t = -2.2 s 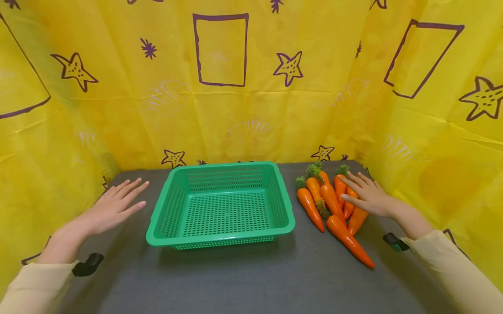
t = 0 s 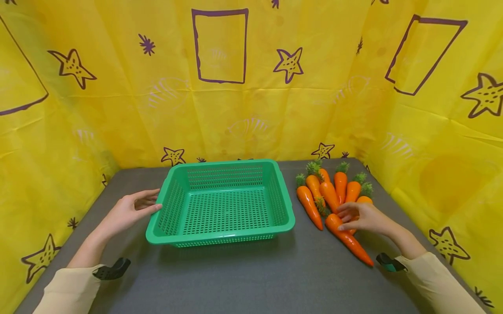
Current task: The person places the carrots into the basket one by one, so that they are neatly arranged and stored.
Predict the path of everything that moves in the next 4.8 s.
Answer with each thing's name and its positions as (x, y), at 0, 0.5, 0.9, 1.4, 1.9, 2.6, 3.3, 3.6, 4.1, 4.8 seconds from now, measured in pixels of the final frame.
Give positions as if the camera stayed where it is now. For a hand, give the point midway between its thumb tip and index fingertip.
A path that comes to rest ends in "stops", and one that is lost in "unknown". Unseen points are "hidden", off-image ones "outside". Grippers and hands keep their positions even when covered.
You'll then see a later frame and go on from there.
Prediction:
long orange toy carrot: (347, 236) (346, 237) (345, 237) (345, 238) (344, 236) (341, 221) (320, 201) (309, 194) (293, 186) (265, 182)
right hand: (336, 222) (333, 223) (333, 224) (332, 225) (331, 223) (332, 206) (310, 187) (299, 180) (282, 170) (253, 169)

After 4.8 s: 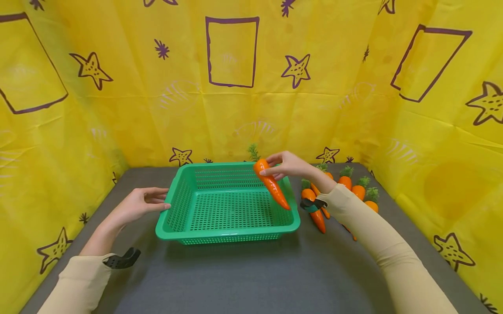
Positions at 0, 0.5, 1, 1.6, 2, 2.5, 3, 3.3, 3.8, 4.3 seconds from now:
long orange toy carrot: (271, 182) (249, 186) (230, 192) (213, 200) (204, 206) (194, 212) stops
right hand: (259, 170) (239, 173) (219, 181) (202, 192) (195, 200) (189, 201) (196, 198) (201, 195) (207, 189) (230, 175)

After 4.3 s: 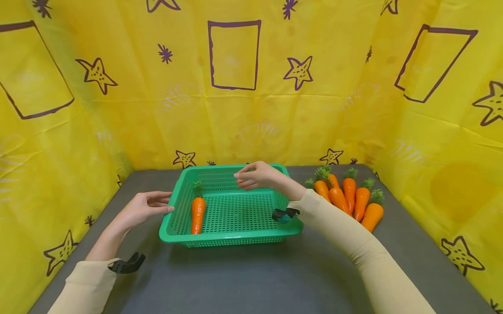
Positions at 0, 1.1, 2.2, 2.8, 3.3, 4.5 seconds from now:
right hand: (232, 177) (316, 173) unknown

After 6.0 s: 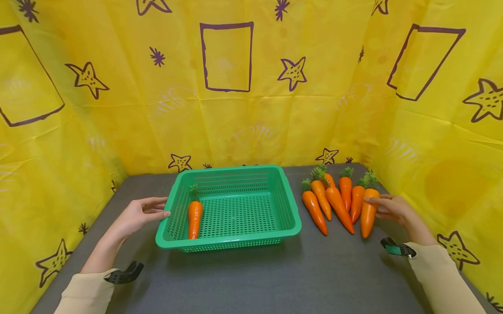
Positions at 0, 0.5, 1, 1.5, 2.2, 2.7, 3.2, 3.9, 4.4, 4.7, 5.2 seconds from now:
light orange toy carrot: (369, 211) (357, 204) (339, 194) (318, 185) (285, 182) (267, 182) (247, 190) (226, 205) (214, 214) (212, 215) (209, 217)
right hand: (371, 199) (359, 189) (338, 178) (315, 169) (280, 166) (260, 170) (240, 179) (217, 198) (207, 206) unknown

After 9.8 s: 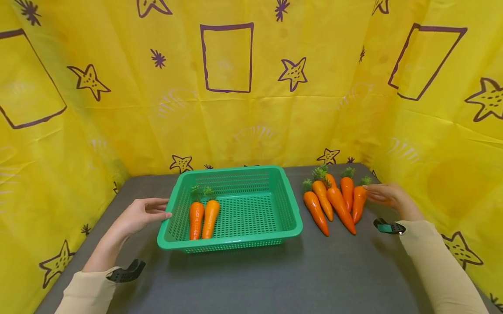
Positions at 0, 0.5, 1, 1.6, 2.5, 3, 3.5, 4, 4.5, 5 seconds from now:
short orange toy carrot: (358, 202) (358, 202) (358, 202) (356, 203) (358, 204) (360, 204) (362, 203) (363, 203) (362, 197) (353, 193)

